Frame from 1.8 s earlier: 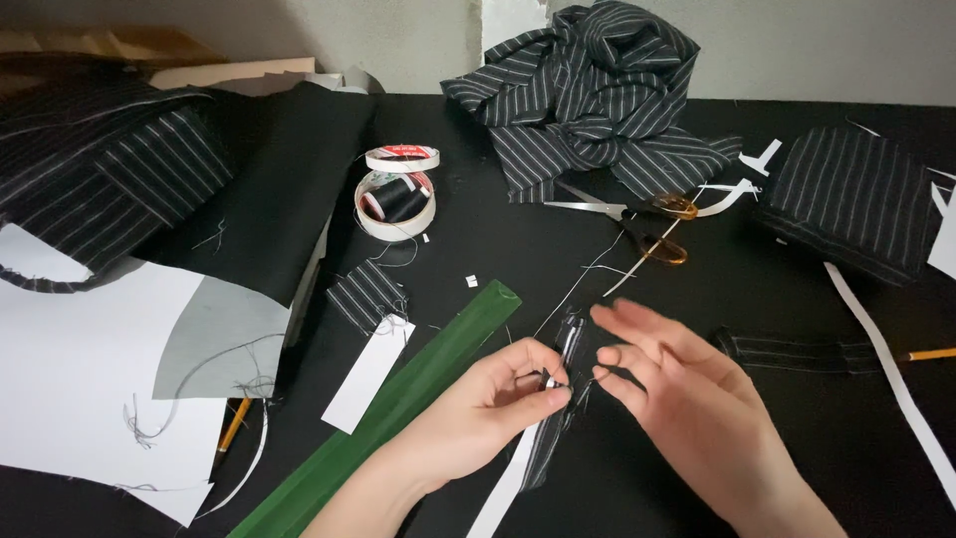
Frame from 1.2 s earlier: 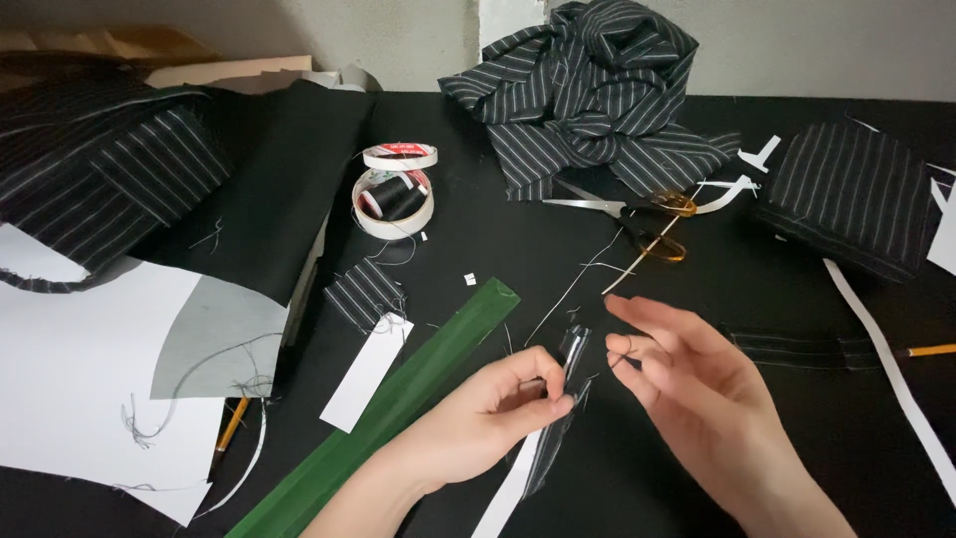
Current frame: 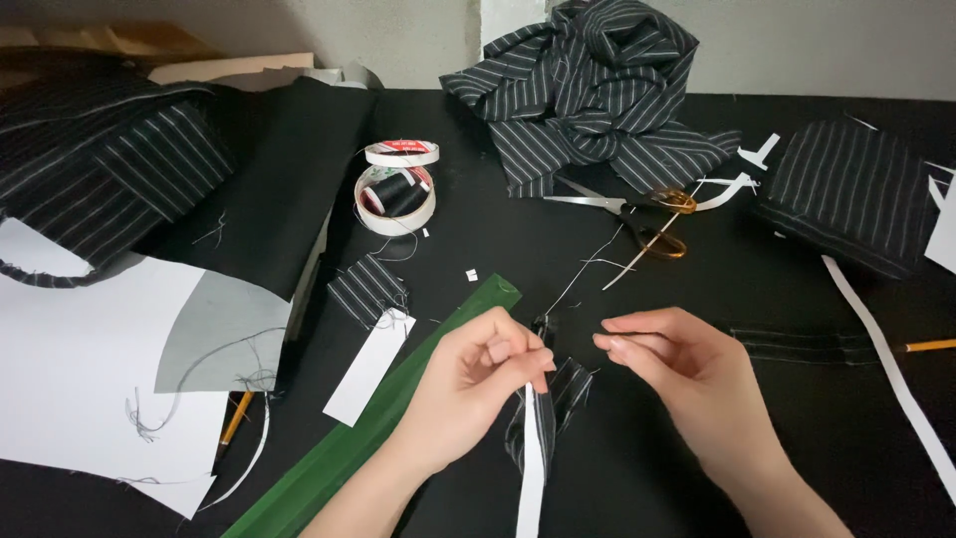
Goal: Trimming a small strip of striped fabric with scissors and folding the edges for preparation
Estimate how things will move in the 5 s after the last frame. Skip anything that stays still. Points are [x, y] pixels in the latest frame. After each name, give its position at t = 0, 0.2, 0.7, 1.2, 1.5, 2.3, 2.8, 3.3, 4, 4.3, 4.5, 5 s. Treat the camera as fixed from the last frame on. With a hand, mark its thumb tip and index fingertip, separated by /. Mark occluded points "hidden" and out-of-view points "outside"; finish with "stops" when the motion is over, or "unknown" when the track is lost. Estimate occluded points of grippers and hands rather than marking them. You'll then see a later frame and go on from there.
small striped fabric strip with white backing: [535, 418] [537, 419] [539, 398] [543, 410] [539, 411] [560, 427] [556, 450] [580, 466] [568, 436] [565, 416] [554, 407] [541, 414]
left hand: [549, 358]/[521, 374] [546, 351]/[522, 344] [528, 336]/[535, 306] [543, 343]/[556, 318] [534, 337]/[548, 313] [551, 366]/[501, 393] [577, 401]/[523, 426] [596, 409]/[545, 460] [576, 370]/[545, 430] [542, 335]/[547, 381] [537, 335]/[563, 357] [518, 329]/[550, 346]
right hand: [615, 350]/[605, 327] [614, 350]/[608, 333] [593, 375]/[566, 352] [587, 395]/[550, 364] [567, 397]/[553, 407] [588, 369]/[554, 384] [584, 371]/[553, 379] [561, 369]/[566, 371] [581, 351]/[554, 346] [583, 370]/[563, 375] [574, 375]/[567, 377] [595, 395]/[548, 366]

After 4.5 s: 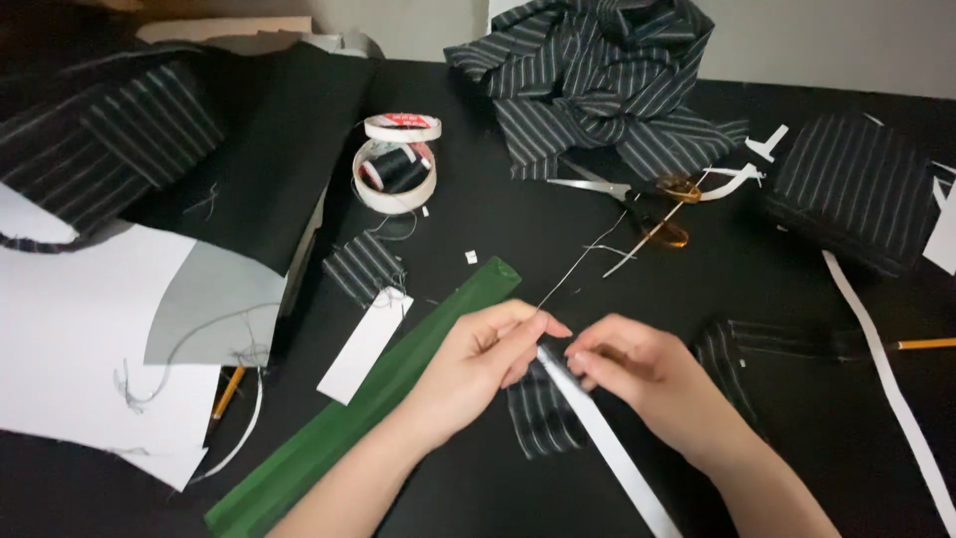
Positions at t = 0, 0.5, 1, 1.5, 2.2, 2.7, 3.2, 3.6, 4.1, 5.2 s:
small striped fabric strip with white backing: [556, 392] [543, 399] [523, 393] [525, 373] [541, 345] [546, 348] [526, 374] [532, 383] [531, 393] [522, 410]
scissors with amber handles: [632, 197] [632, 197] [632, 197] [632, 197] [632, 197] [632, 197] [632, 197] [632, 197] [632, 197] [680, 190]
left hand: [542, 319]/[567, 342] [524, 313]/[555, 330] [505, 303]/[537, 326] [487, 291]/[511, 320] [481, 296]/[512, 321] [487, 305]/[510, 338] [490, 306]/[514, 322] [541, 336]/[560, 311] [561, 354]/[567, 313] [565, 361]/[574, 328]
right hand: [575, 360]/[568, 362] [595, 381]/[550, 350] [620, 417]/[629, 419] [785, 382]/[771, 377] [819, 379]/[812, 400] [821, 373]/[816, 398] [784, 398]/[770, 392] [748, 396]/[734, 399] [738, 394]/[723, 400] [695, 241]/[717, 229]

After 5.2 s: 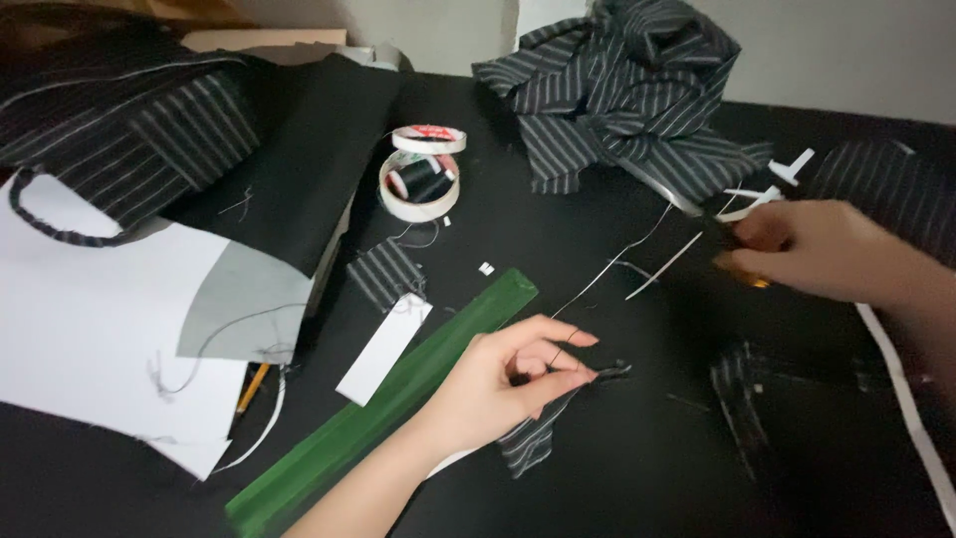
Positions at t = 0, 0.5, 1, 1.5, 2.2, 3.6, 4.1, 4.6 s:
small striped fabric strip with white backing: [538, 426] [519, 440] [517, 440] [523, 444] [527, 438] [536, 448] [523, 441] [531, 426]
scissors with amber handles: [702, 214] [737, 324] [778, 455] [707, 455] [746, 440] [715, 235] stops
left hand: [582, 379]/[592, 347] [575, 385]/[589, 350] [570, 387]/[584, 350] [573, 392]/[590, 351] [579, 387]/[593, 346] [580, 419]/[595, 348] [561, 396]/[578, 338] [552, 406]/[531, 380]

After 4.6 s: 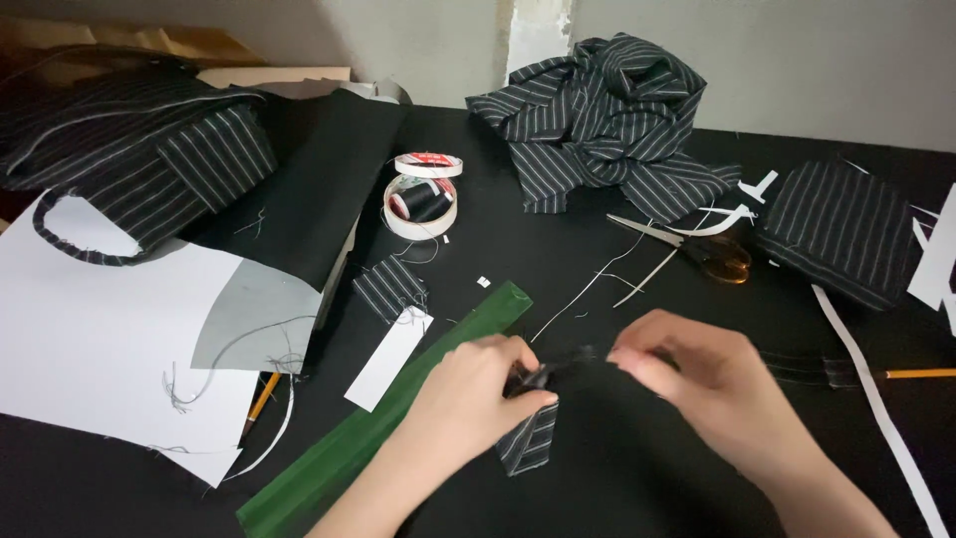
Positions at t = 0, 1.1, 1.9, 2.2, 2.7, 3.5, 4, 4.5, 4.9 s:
small striped fabric strip with white backing: [532, 411] [587, 411] [521, 360] [523, 353] [559, 415] stops
left hand: [550, 398]/[530, 375] [583, 432]/[574, 428] [576, 422]/[585, 413] [582, 406]/[564, 418] [579, 399]/[577, 397] [580, 395]/[581, 388] [586, 390]/[585, 384] [576, 396]/[579, 390] [576, 397]/[578, 386]
right hand: [620, 359]/[614, 373] [636, 406]/[636, 425] [643, 395]/[631, 409] [625, 423]/[619, 438] [613, 446]/[623, 456] [636, 504]/[621, 492] [630, 482]/[639, 482] [604, 431]/[592, 422] [593, 412]/[582, 402]

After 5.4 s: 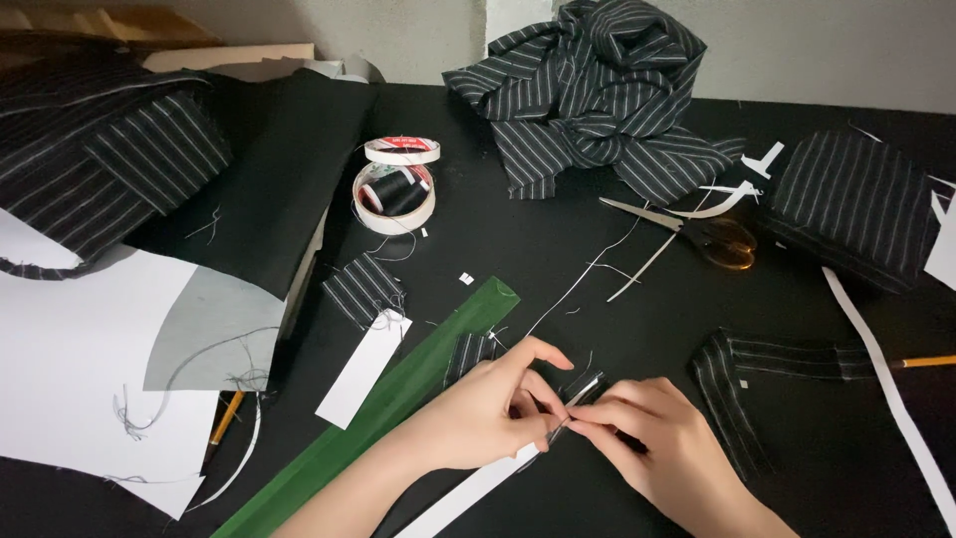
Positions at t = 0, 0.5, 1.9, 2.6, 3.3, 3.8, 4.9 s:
small striped fabric strip with white backing: [545, 438] [545, 439] [486, 375] [545, 434] [541, 429] [535, 427] [567, 419]
left hand: [554, 424]/[568, 377] [560, 428]/[572, 377] [560, 434]/[583, 362] [537, 413]/[566, 417] [523, 400]/[542, 408] [505, 383]/[514, 383] [567, 428]/[557, 414]
right hand: [577, 429]/[572, 414] [579, 428]/[580, 418] [572, 442]/[575, 433] [592, 436]/[592, 433] [597, 428]/[597, 432] [597, 428]/[602, 433] [612, 432]/[616, 426]

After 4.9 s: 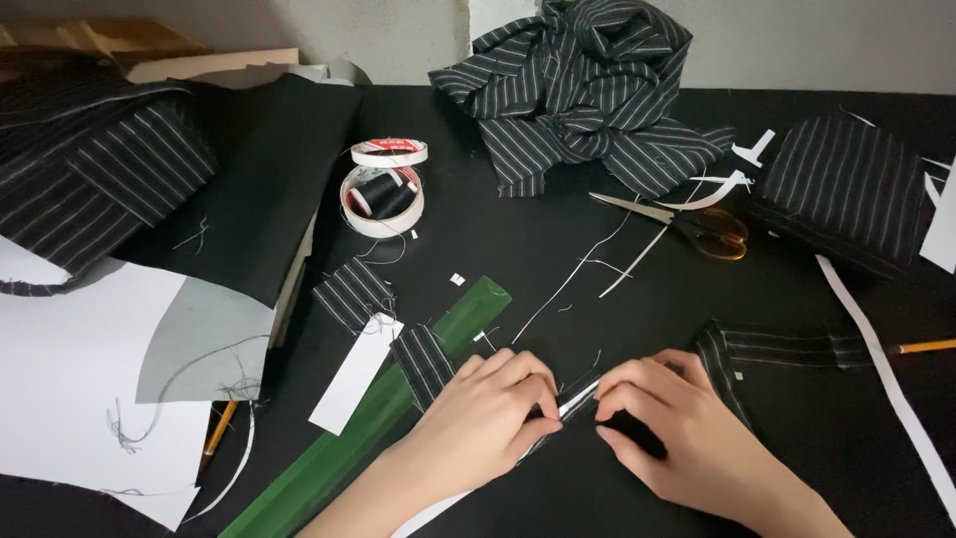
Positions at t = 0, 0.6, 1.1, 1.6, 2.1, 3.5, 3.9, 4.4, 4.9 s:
small striped fabric strip with white backing: [556, 418] [554, 420] [527, 434] [527, 435] [518, 435] [511, 428] [522, 427] [530, 425] [572, 398]
left hand: [556, 428]/[546, 414] [554, 421]/[546, 415] [541, 423]/[540, 409] [531, 404]/[527, 407] [512, 376]/[487, 376] [491, 333]/[483, 340] [577, 375]/[583, 379] [573, 372]/[593, 354] [564, 435]/[555, 420]
right hand: [600, 431]/[604, 424] [584, 458]/[567, 428] [588, 460]/[568, 432] [584, 459]/[567, 432] [582, 458]/[569, 433] [581, 459]/[574, 439] [590, 440]/[593, 416] [609, 398]/[598, 405] [609, 382]/[606, 402]

